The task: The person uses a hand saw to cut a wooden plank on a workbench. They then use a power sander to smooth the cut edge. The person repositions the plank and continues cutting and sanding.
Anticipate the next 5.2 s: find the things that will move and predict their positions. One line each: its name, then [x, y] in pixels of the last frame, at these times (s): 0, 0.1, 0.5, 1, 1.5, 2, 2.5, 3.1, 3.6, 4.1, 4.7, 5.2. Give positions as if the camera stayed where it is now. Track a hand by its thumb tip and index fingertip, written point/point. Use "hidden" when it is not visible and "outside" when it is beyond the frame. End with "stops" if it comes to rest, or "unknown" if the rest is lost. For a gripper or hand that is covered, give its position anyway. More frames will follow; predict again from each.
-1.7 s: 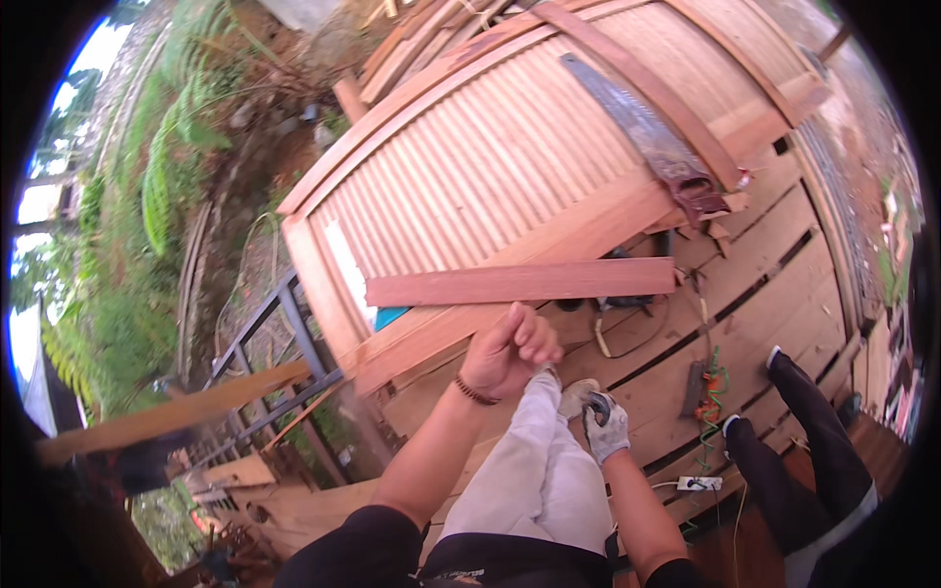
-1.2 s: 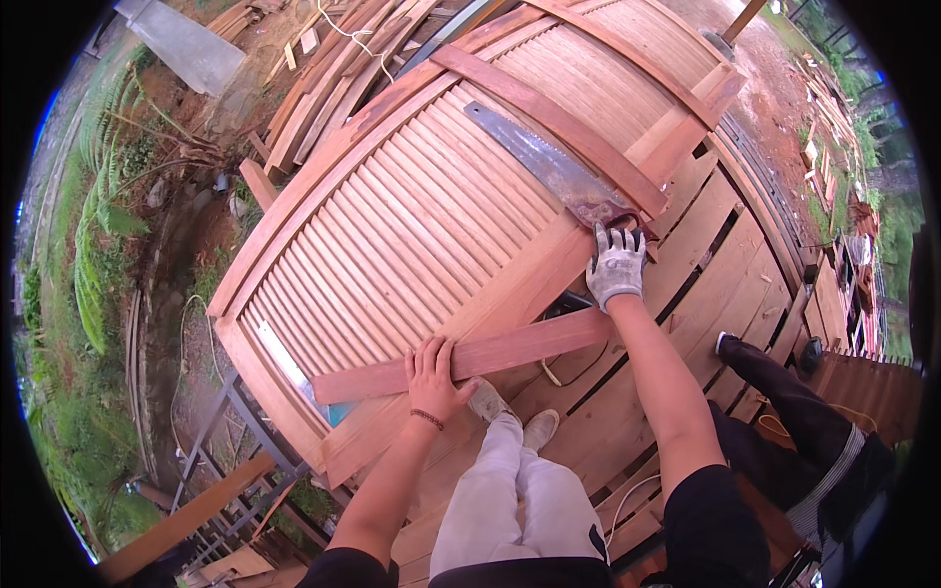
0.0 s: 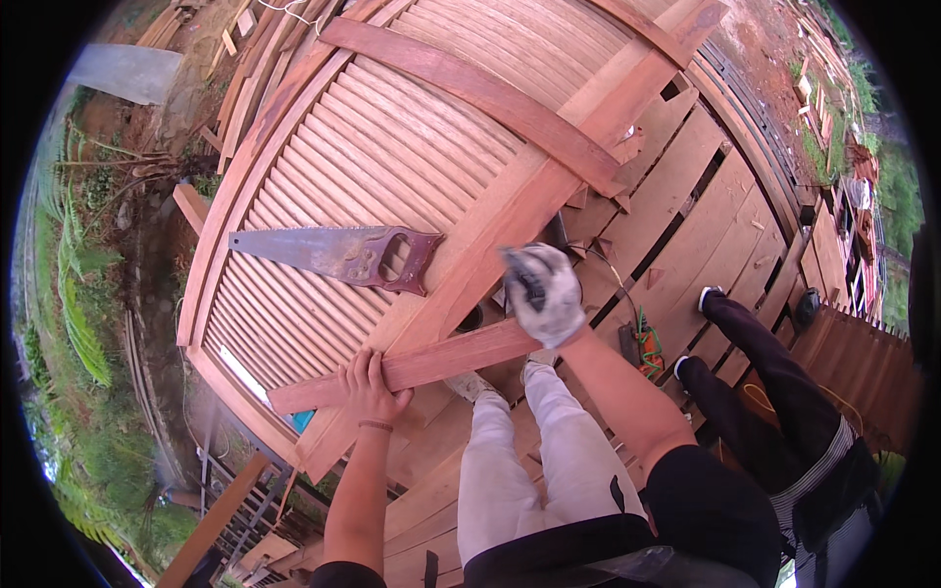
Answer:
dark reddish wooden plank: [412, 367] [413, 366] [415, 376] [422, 361] [390, 348] [382, 334] [371, 336] [361, 330] [354, 323] [393, 306] [436, 300] [434, 315]
light wooden plank with angled ends: [625, 150] [625, 150] [625, 150] [583, 182] [594, 219] [547, 471] [487, 477] [516, 301] [481, 245] [492, 208] stops
angle grinder sander: [507, 298] [507, 298] [507, 298] [507, 298] [507, 298] [507, 298] [507, 298] [507, 298] [507, 298] [507, 298] [507, 271] [549, 286]
left hand: [405, 385]/[376, 352] [403, 384]/[375, 352] [390, 390]/[365, 359] [399, 383]/[367, 355] [408, 360]/[368, 339] [391, 355]/[349, 341] [389, 352]/[348, 337] [379, 343]/[335, 334] [381, 341]/[324, 329] [411, 323]/[364, 305] [447, 324]/[397, 305] [455, 330]/[406, 300]
right hand: [514, 278]/[510, 250] [585, 271]/[583, 252] [555, 267]/[556, 244] [535, 207]/[524, 192] [621, 256]/[641, 233] [534, 457]/[499, 469] [487, 461]/[434, 492] [496, 352]/[439, 362] [435, 327]/[410, 325] [577, 255]/[576, 243] [514, 262]/[512, 240] [554, 287]/[565, 257]

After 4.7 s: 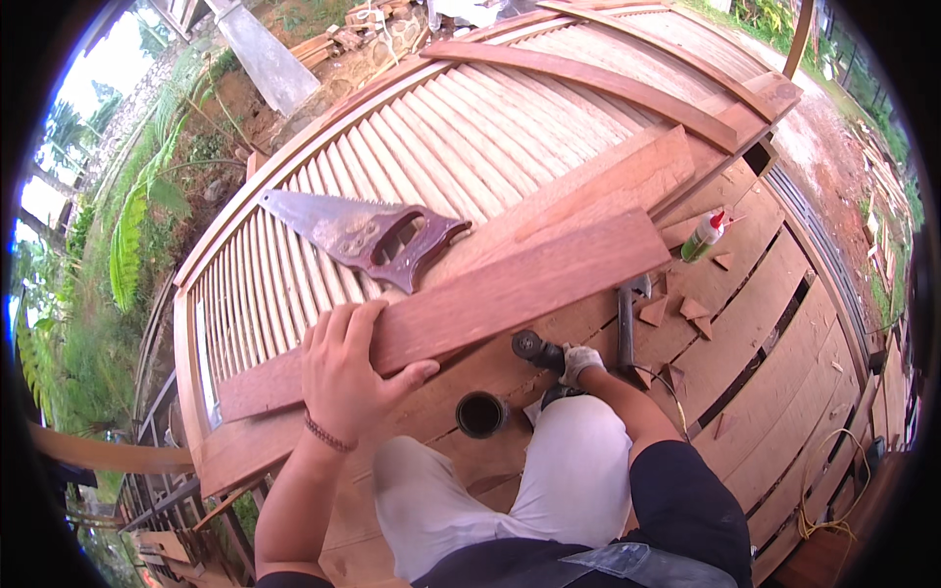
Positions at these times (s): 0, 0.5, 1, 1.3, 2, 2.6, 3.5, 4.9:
dark reddish wooden plank: [434, 320] [437, 362] [439, 360] [456, 269] [471, 226] [462, 200] [448, 199] [448, 199]
angle grinder sander: [550, 356] [614, 373] [659, 466] [656, 476] [688, 526] [692, 488] [635, 531] [706, 446]
left hand: [435, 363]/[378, 305] [445, 382]/[394, 309] [427, 386]/[404, 310] [428, 276]/[437, 203] [431, 217]/[463, 168] [443, 202]/[475, 144] outside [647, 581]/[618, 547]
right hand: [562, 379]/[567, 353] [604, 411]/[627, 378] [618, 485]/[639, 467] [608, 496]/[640, 482] [634, 540]/[681, 512] [631, 494]/[671, 467] [649, 520]/[576, 498] [682, 462]/[672, 454]

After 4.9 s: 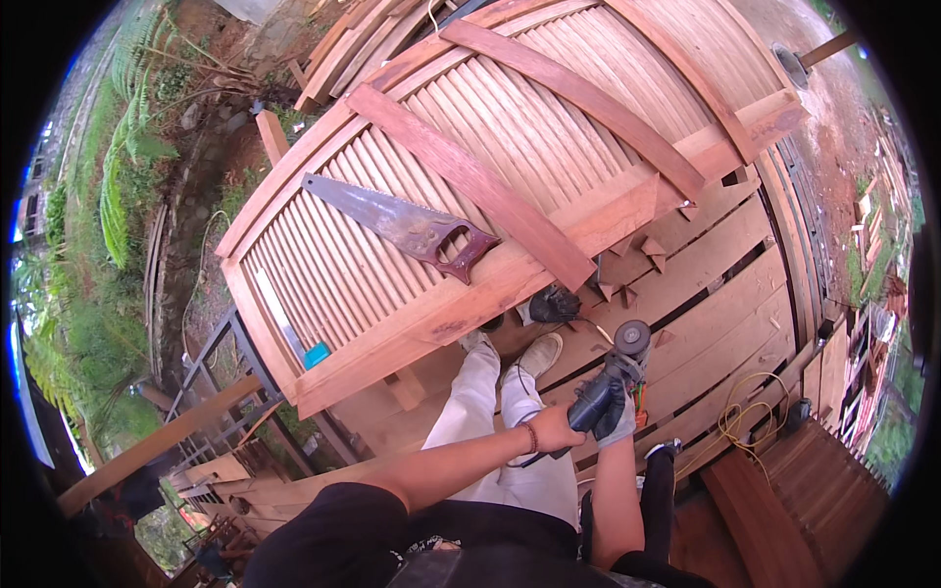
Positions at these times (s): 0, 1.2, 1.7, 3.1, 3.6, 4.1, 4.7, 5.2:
angle grinder sander: [609, 382] [634, 366] [636, 370] [633, 342] [632, 324] [637, 344] [634, 323] [634, 401]
left hand: [583, 439]/[572, 417] [549, 215]/[525, 184] stops
right hand: [609, 376]/[608, 367] [620, 361]/[629, 355] [622, 365]/[631, 358] [616, 333]/[627, 330] [614, 312]/[624, 309] [619, 333]/[629, 329] [617, 310]/[624, 306] [619, 389]/[633, 378]

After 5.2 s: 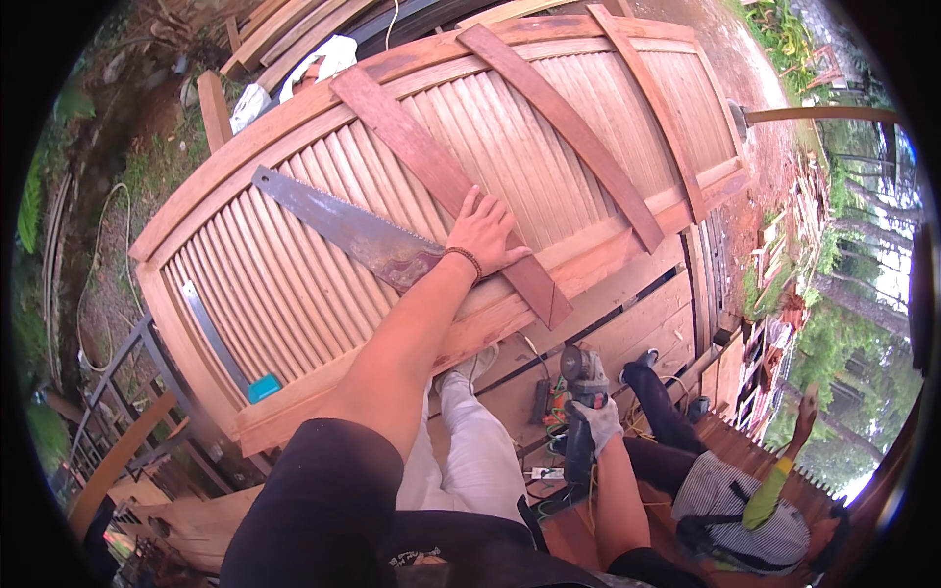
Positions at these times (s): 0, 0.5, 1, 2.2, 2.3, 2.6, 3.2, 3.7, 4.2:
dark reddish wooden plank: [456, 191] [440, 197] [483, 317] [476, 345] stops
angle grinder sander: [584, 415] [581, 429] [591, 399] [592, 366] [592, 365] [593, 360] [593, 354] [597, 345] [596, 355]
left hand: [524, 252]/[505, 215] [451, 154]/[375, 161] [507, 340]/[498, 288] [504, 350]/[500, 301] stops
right hand: [571, 405]/[580, 394] [577, 419]/[585, 416] [582, 389]/[587, 383] [578, 355]/[586, 349] [578, 355]/[586, 348] [578, 353]/[587, 345] [581, 341]/[586, 339] [585, 333]/[589, 328] [584, 339]/[591, 337]

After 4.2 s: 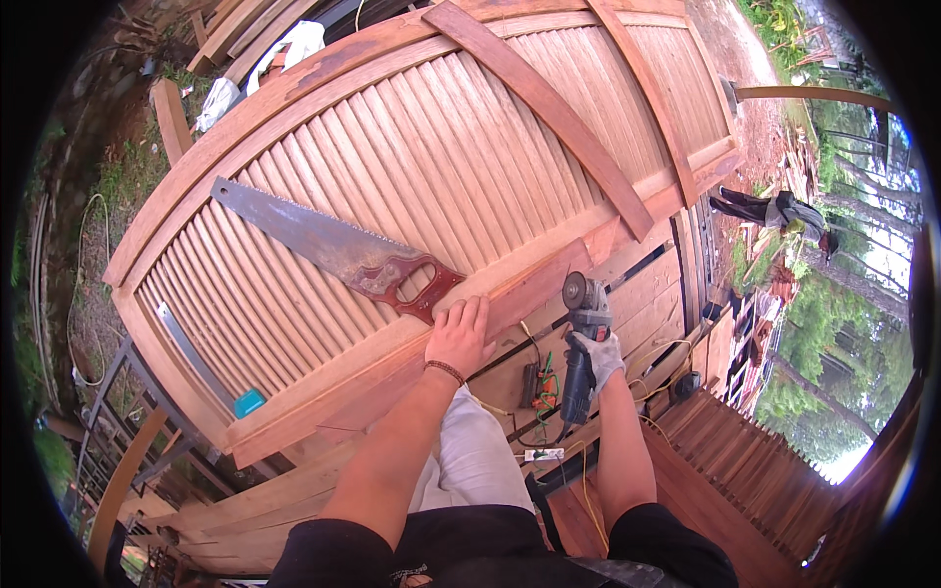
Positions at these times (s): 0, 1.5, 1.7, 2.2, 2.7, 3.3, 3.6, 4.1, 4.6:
dark reddish wooden plank: [462, 341] [463, 343] [462, 343] [462, 344] [458, 338] [475, 299] stops
angle grinder sander: [584, 345] [590, 330] [593, 307] [583, 352] [564, 394] [553, 346] [534, 302] [541, 269] [558, 281]
left hand: [491, 345]/[483, 296] [495, 345]/[487, 295] [494, 346]/[487, 295] [495, 344]/[487, 294] [497, 351]/[486, 303] [535, 392]/[515, 378] [492, 413]/[479, 394] [467, 419]/[462, 407] [447, 398]/[445, 386]
right hand: [571, 330]/[578, 327] [579, 306]/[585, 306] [581, 297]/[588, 297] [571, 340]/[577, 335] [571, 374]/[555, 371] [517, 359]/[528, 353] [517, 308]/[527, 306] [526, 280]/[542, 278] [508, 351]/[517, 335]

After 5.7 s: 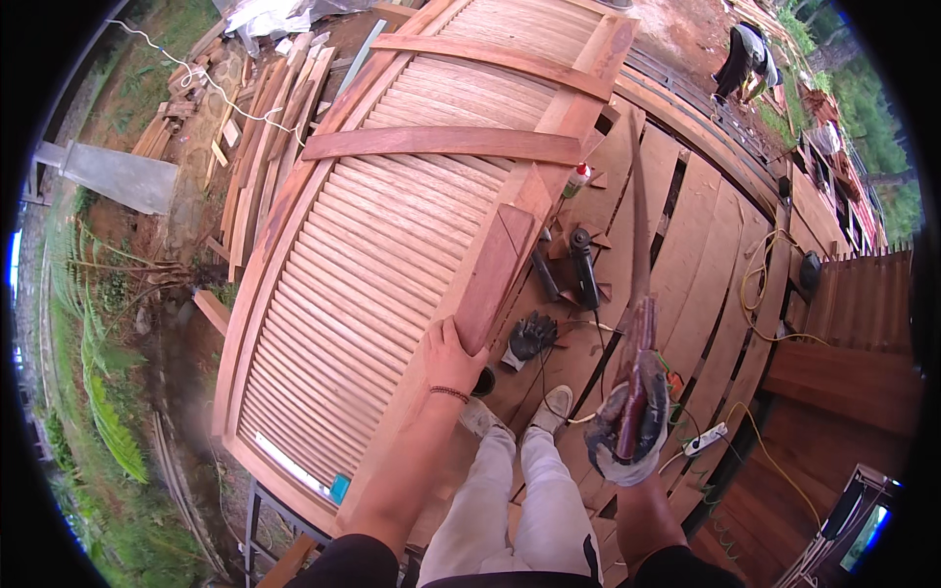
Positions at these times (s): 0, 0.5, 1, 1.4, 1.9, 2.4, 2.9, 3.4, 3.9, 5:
dark reddish wooden plank: [459, 345] [461, 331] [462, 331] [463, 331] [485, 291] [487, 274] [496, 265] stops
hand saw: [641, 301] [647, 315] [613, 284] [620, 221] [603, 281] [595, 298] [593, 302] [584, 267] [577, 236] [588, 298]
long reddish wooden board: [444, 141] [444, 141] [444, 141] [447, 101] stops
left hand: [484, 347]/[450, 315] [483, 332]/[449, 302] [485, 332]/[450, 304] [487, 329]/[449, 298] [506, 286]/[470, 253] [537, 232]/[499, 201] [539, 234]/[506, 197] [541, 233]/[515, 193] stops
right hand: [589, 432]/[643, 364] [639, 416]/[653, 375] [620, 367]/[635, 330] [622, 324]/[650, 280] [619, 376]/[637, 346] [608, 384]/[630, 358] [611, 387]/[626, 359] [598, 351]/[615, 326] [591, 332]/[610, 304] [606, 352]/[610, 332]

